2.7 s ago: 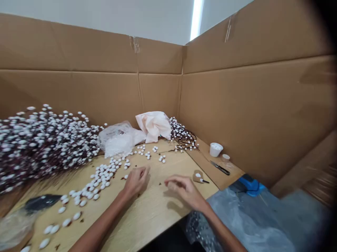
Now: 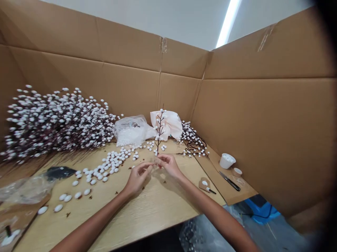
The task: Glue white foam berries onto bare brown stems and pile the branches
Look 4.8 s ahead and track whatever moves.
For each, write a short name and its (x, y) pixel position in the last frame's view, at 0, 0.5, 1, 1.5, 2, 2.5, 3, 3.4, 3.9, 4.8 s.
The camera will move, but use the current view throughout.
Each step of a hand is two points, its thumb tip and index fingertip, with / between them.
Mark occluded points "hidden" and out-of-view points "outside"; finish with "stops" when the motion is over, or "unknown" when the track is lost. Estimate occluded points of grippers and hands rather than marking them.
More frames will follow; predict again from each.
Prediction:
brown stem with a few white berries: (160, 134) (147, 138) (148, 139) (152, 142) (149, 142) (149, 140) (153, 139) (152, 140) (159, 138) (155, 139)
left hand: (153, 167)/(155, 166) (149, 169)/(150, 171) (149, 172)/(150, 174) (148, 171)/(149, 174) (143, 171)/(140, 186) (132, 159)/(145, 171) (132, 159)/(154, 160) (132, 159)/(154, 160) (156, 189)/(155, 163) (147, 184)/(157, 175)
right hand: (155, 159)/(155, 162) (145, 162)/(145, 166) (146, 166)/(143, 166) (148, 164)/(146, 168) (147, 166)/(147, 172) (149, 166)/(149, 170) (152, 168)/(150, 167) (152, 168)/(150, 167) (154, 159)/(154, 163) (152, 160)/(152, 166)

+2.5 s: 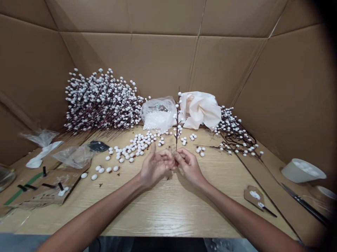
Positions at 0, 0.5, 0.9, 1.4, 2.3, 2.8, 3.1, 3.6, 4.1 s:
brown stem with a few white berries: (177, 122) (182, 122) (180, 123) (191, 121) (185, 123) (178, 121) (182, 119) (178, 117) (175, 120)
left hand: (156, 142)/(170, 159) (156, 142)/(182, 148) (156, 142)/(182, 148) (182, 182)/(184, 152) (172, 175)/(185, 167) (171, 170)/(181, 163) (171, 165)/(172, 162) (173, 171)/(168, 181) (172, 167)/(167, 177)
right hand: (175, 154)/(174, 159) (178, 156)/(176, 155) (179, 157)/(176, 155) (182, 147)/(182, 151) (179, 148)/(179, 154) (175, 151)/(175, 157) (177, 151)/(177, 154) (176, 152)/(175, 158) (174, 152)/(172, 155)

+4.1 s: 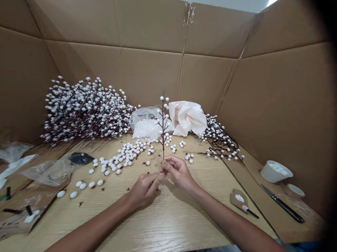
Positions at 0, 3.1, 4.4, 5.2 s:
left hand: (161, 178)/(156, 188) (161, 139)/(162, 127) (163, 165)/(165, 167) (163, 166)/(165, 168)

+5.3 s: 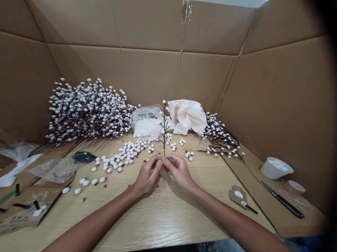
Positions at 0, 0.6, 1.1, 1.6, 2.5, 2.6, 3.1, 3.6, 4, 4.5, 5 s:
brown stem with a few white berries: (165, 130) (164, 130) (164, 130) (164, 130) (162, 128) (162, 129) (161, 128) (161, 128) (162, 129) (157, 132) (156, 135)
right hand: (163, 159)/(162, 162) (163, 159)/(162, 161) (163, 159)/(162, 161) (163, 159)/(162, 161) (162, 161)/(161, 162) (162, 161)/(161, 162) (162, 160)/(161, 162) (162, 160)/(161, 163) (162, 160)/(161, 163) (158, 163)/(157, 167) (154, 168)/(156, 169)

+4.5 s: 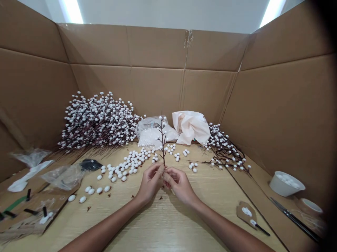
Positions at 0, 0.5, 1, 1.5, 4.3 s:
brown stem with a few white berries: (163, 142) (161, 144) (162, 144) (165, 143) (172, 138)
left hand: (165, 167)/(167, 170) (165, 169)/(165, 171) (165, 169)/(165, 170) (163, 168)/(165, 169) (163, 160)/(157, 144)
right hand: (163, 173)/(162, 177) (159, 178)/(160, 179) (160, 178)/(161, 179) (161, 176)/(162, 176) (165, 169)/(166, 170)

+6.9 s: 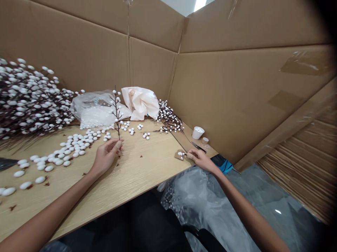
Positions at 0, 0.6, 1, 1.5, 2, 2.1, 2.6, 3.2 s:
small black glue applicator stick: (186, 155) (142, 128) (119, 129) (119, 130) (120, 130) (120, 129) (123, 127) (136, 115)
right hand: (188, 155)/(188, 158) (145, 130)/(145, 131) (126, 130)/(123, 131) (127, 132)/(124, 133) (128, 131)/(124, 133) (128, 131)/(125, 132) (129, 129)/(126, 131) (142, 118)/(140, 118)

